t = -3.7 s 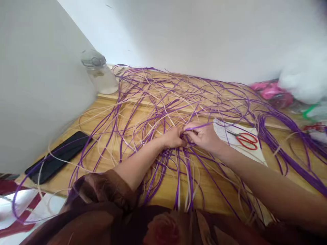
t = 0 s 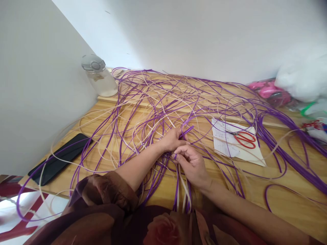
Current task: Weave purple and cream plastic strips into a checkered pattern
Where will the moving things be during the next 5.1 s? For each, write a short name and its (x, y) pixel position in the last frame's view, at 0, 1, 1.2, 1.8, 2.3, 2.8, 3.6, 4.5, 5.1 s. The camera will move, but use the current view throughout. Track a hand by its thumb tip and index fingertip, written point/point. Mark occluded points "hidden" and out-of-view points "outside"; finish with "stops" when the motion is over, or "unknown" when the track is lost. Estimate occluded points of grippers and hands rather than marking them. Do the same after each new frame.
long purple plastic strip: (188, 131) (187, 131) (188, 129) (184, 125) (187, 126) (188, 133) (186, 125) (186, 125) (132, 130)
left hand: (188, 144)/(187, 141) (194, 146)/(188, 141) (193, 141)/(188, 139) (186, 129)/(185, 137) (194, 143)/(188, 143) (193, 142)/(188, 144) (193, 145)/(188, 144) (188, 130)/(185, 138) (140, 131)/(146, 131)
right hand: (175, 156)/(175, 155) (220, 121)/(216, 124) (192, 139)/(193, 141) (184, 141)/(190, 145) (191, 134)/(194, 143) (198, 126)/(200, 137) (192, 154)/(202, 160) (183, 142)/(189, 148) (202, 150)/(202, 150)

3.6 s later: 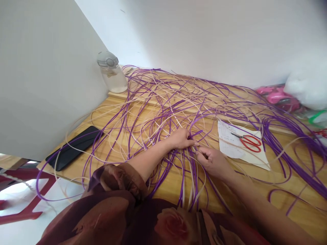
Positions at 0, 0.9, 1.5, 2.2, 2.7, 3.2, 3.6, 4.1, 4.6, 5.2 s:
purple and cream checkered weaving: (179, 150) (179, 147) (175, 145) (175, 145) (175, 145) (175, 145) (175, 145) (175, 145) (175, 145) (180, 142)
long purple plastic strip: (192, 125) (192, 125) (143, 126) (149, 134) (145, 132) (145, 132) (147, 131) (146, 135) (200, 171) (275, 145)
left hand: (198, 144)/(193, 144) (193, 130)/(190, 137) (150, 127)/(155, 128) (154, 135)/(159, 133) (150, 133)/(155, 132) (151, 133)/(155, 132) (152, 133)/(157, 132) (155, 135)/(159, 136) (213, 178)/(206, 184) (195, 135)/(199, 135)
right hand: (197, 153)/(206, 160) (189, 141)/(194, 147) (208, 149)/(207, 150) (216, 134)/(203, 126) (213, 136)/(200, 128) (213, 136)/(200, 128) (211, 136)/(200, 129) (220, 134)/(205, 131) (206, 163)/(192, 159) (267, 127)/(255, 125)

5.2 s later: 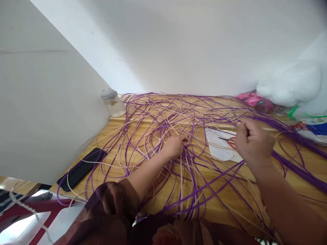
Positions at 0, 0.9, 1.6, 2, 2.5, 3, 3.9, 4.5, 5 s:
purple and cream checkered weaving: (175, 151) (175, 157) stops
long purple plastic strip: (240, 140) (192, 139) (192, 141) (188, 143) (189, 145) (189, 147) (202, 143) (189, 139) (187, 140)
left hand: (184, 142)/(188, 142) (190, 146)/(190, 145) (187, 145)/(185, 146) (189, 145)/(187, 147) (189, 144)/(186, 145) (188, 145)/(186, 146) stops
right hand: (230, 127)/(225, 126) (196, 137)/(190, 134) (190, 144)/(187, 137) (183, 148)/(180, 142) (187, 149)/(187, 147) (189, 151)/(189, 152) (208, 146)/(203, 146) (191, 137)/(190, 140) (188, 140)/(185, 139)

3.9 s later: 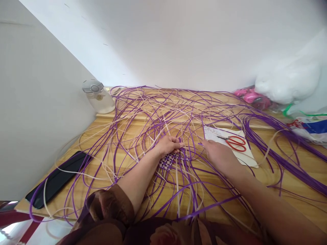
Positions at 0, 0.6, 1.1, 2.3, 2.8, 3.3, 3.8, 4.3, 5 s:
long purple plastic strip: (201, 144) (188, 140) (185, 142) (201, 141) (198, 147) (196, 153) (187, 140) (182, 144) (181, 145)
right hand: (208, 148)/(202, 147) (190, 138)/(188, 141) (186, 142)/(182, 140) (207, 130)/(205, 124) unknown

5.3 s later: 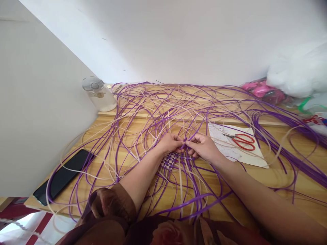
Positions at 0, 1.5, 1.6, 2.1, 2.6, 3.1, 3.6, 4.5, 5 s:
long purple plastic strip: (185, 143) (190, 146) (191, 146) (191, 147) (190, 149) (187, 147) (185, 141) hidden hidden
right hand: (186, 141)/(189, 143) (193, 147)/(196, 150) (195, 147)/(194, 147) (194, 148)/(196, 152) (192, 151)/(194, 154) (191, 149)/(192, 152) (187, 139)/(189, 141) (177, 124)/(183, 134) unknown

